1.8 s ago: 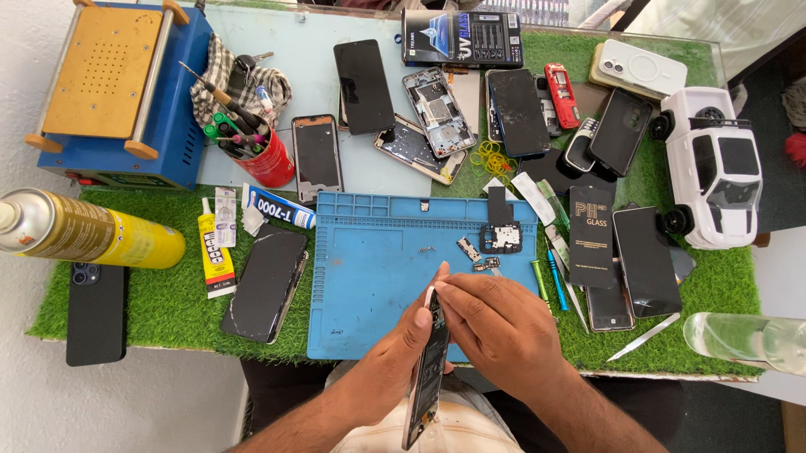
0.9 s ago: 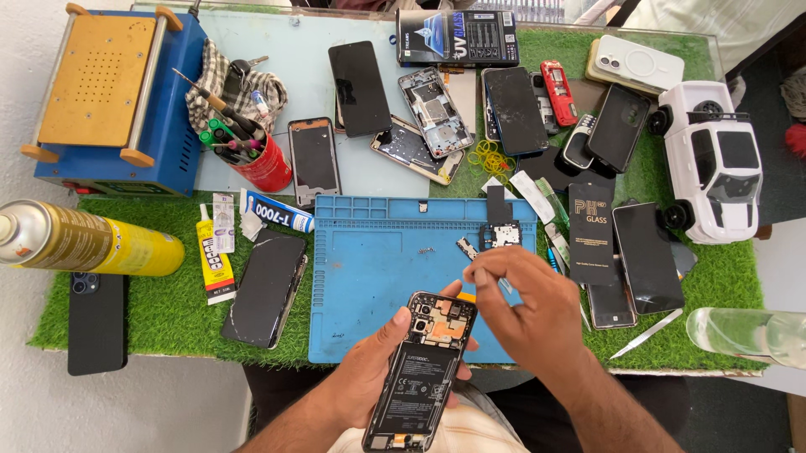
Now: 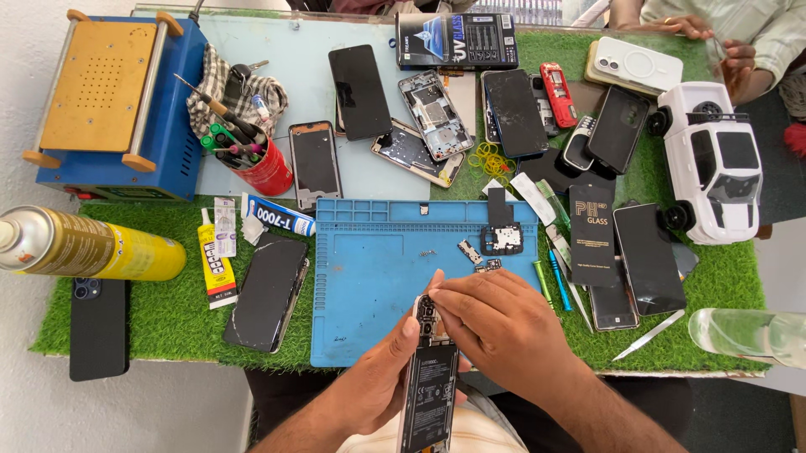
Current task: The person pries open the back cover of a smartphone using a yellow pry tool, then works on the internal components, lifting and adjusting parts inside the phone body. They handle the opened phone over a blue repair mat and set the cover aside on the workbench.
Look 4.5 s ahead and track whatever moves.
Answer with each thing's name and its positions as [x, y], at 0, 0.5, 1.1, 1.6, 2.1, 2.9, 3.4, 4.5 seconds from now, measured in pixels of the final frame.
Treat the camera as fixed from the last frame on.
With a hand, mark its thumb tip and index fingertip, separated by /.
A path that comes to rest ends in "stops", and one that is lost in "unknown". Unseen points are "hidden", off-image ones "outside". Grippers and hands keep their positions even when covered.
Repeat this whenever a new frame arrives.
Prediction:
opened smartphone with exposed battery: [431, 377] [435, 379] [419, 385] [419, 389] [414, 378] [409, 299] [404, 281] [400, 301]
left hand: [403, 316]/[435, 288] [410, 326]/[435, 287] [417, 319]/[451, 313] [423, 316]/[452, 291] [397, 303]/[450, 288] [349, 248]/[414, 226] [334, 229]/[420, 213] [323, 248]/[426, 235]
right hand: [441, 313]/[439, 293] [438, 316]/[444, 302] [451, 313]/[455, 304] [463, 324]/[467, 313] [487, 315]/[478, 308] [507, 318]/[498, 325] [503, 344]/[494, 353] [470, 366]/[451, 347]

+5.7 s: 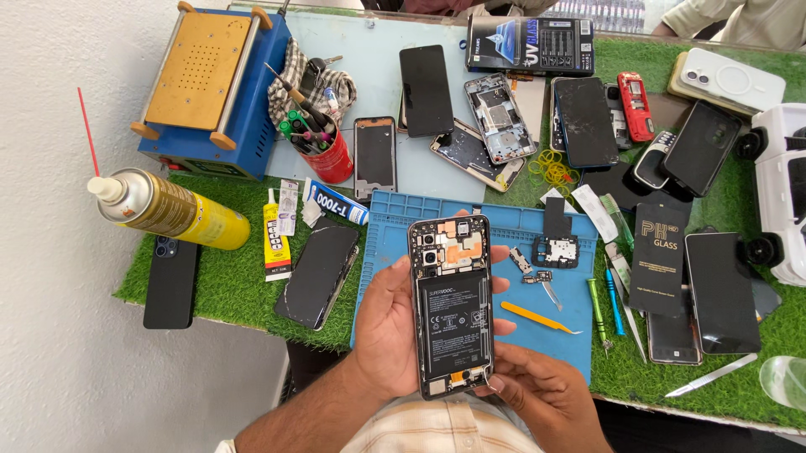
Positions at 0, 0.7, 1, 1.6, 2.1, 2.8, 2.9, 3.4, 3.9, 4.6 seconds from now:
opened smartphone with exposed battery: [452, 307] [446, 312] [448, 312] [444, 313] [443, 316] [477, 320] [482, 318] [483, 323] [454, 345] [470, 352]
left hand: [400, 254]/[479, 236] [401, 260]/[467, 227] [399, 260]/[474, 244] [398, 260]/[474, 249] [396, 263]/[474, 246] [446, 346]/[467, 264] [459, 359]/[466, 266] [460, 365]/[453, 266] [409, 286]/[471, 256] [430, 304]/[480, 267]
right hand: [498, 380]/[485, 348] [491, 389]/[477, 359] [489, 390]/[477, 360] [484, 392]/[471, 366] [481, 389]/[470, 365] [507, 307]/[508, 290] [504, 304]/[508, 288] [495, 310]/[508, 307] [543, 312]/[533, 302] [527, 304]/[533, 281]

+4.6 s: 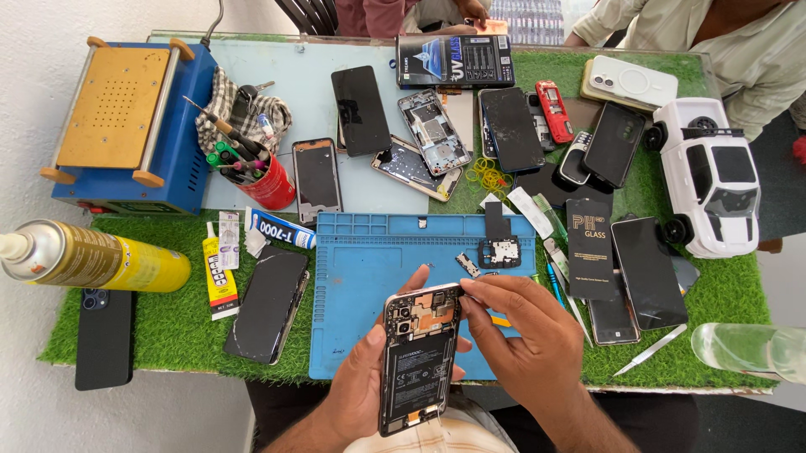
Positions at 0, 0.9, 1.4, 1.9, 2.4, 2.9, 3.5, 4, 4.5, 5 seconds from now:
opened smartphone with exposed battery: [419, 359] [416, 369] [413, 363] [416, 349] [413, 338] [418, 382] [447, 418] [422, 363] [365, 329] [366, 344]
left hand: [375, 317]/[424, 274] [387, 325]/[429, 289] [364, 295]/[438, 276] [374, 306]/[426, 270] [385, 321]/[410, 265] [386, 314]/[450, 305] [395, 347]/[480, 368] [310, 297]/[425, 335] [379, 366]/[379, 288] [390, 380]/[394, 304]
right hand: [467, 304]/[470, 282] [455, 292]/[465, 288] [511, 291]/[494, 284] [431, 348]/[431, 327] [416, 344]/[415, 322] [449, 329]/[450, 311] [505, 337]/[490, 322] [522, 320]/[508, 292] [478, 387]/[480, 345] [483, 372]/[479, 349]

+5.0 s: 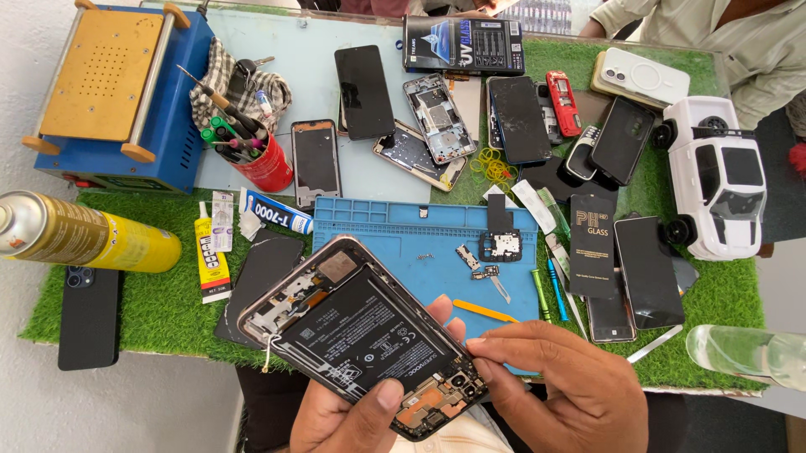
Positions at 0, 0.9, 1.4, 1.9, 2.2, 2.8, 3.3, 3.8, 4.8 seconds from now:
opened smartphone with exposed battery: [365, 336] [376, 334] [367, 342] [380, 340] [377, 338] [377, 344] [385, 328] [372, 338] [397, 325]
left hand: [391, 374]/[395, 295] [396, 373]/[388, 287] [403, 378]/[392, 294] [394, 379]/[406, 294] [393, 378]/[398, 294] [414, 381]/[407, 298] [402, 369]/[410, 288] [409, 380]/[402, 292] [418, 366]/[432, 294]
right hand: [484, 368]/[482, 345] [487, 365]/[485, 354] [480, 364]/[482, 346] [490, 389]/[490, 373] [491, 389]/[486, 372] [461, 348]/[480, 346] [484, 370]/[508, 362] [484, 359]/[486, 337] [474, 366]/[503, 374]

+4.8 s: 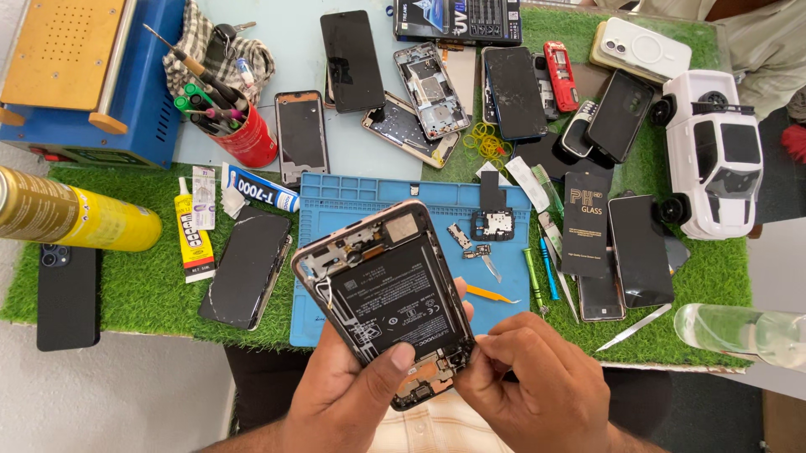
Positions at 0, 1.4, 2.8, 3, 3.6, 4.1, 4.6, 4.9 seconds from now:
opened smartphone with exposed battery: [384, 303] [405, 316] [374, 287] [371, 287] [376, 291] [381, 296] [396, 310] [381, 301]
left hand: [404, 344]/[420, 271] [397, 350]/[420, 276] [375, 312]/[389, 252] [371, 313]/[385, 252] [373, 315]/[391, 257] [402, 334]/[404, 271] [414, 351]/[417, 304] [409, 339]/[415, 290]
right hand: [463, 344]/[492, 352] [517, 388]/[514, 377] [584, 300]/[564, 313] [588, 294]/[568, 314] [527, 259]/[534, 260] [471, 334]/[471, 312] [450, 314]/[459, 301] [449, 316]/[460, 306]

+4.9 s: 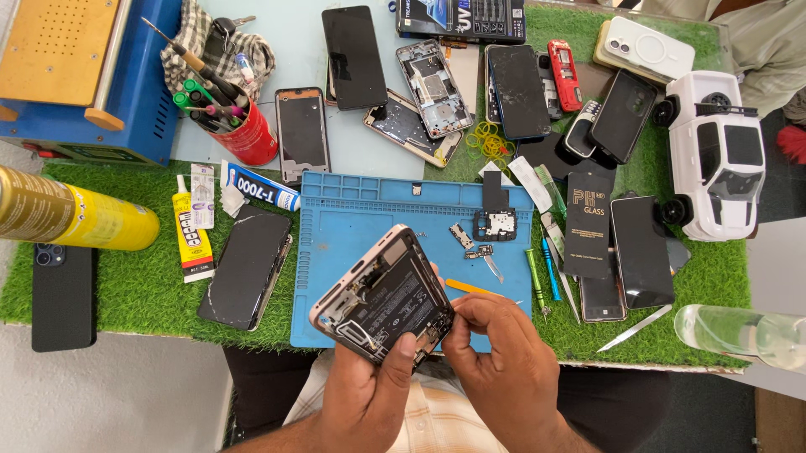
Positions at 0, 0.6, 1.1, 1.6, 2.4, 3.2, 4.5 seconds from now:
opened smartphone with exposed battery: [384, 302] [380, 282] [400, 279] [405, 280] [411, 315] [429, 359] [444, 395]
left hand: [413, 340]/[419, 291] [378, 304]/[387, 242] [349, 288]/[401, 232] [334, 284]/[415, 245] [400, 323]/[423, 295] [419, 364]/[444, 339] [412, 419]/[465, 380]
right hand: [453, 317]/[464, 307] [501, 310]/[487, 307] [487, 327]/[481, 307] [494, 328]/[489, 309] [481, 314]/[477, 294] [468, 324]/[464, 307] [484, 408]/[488, 357]

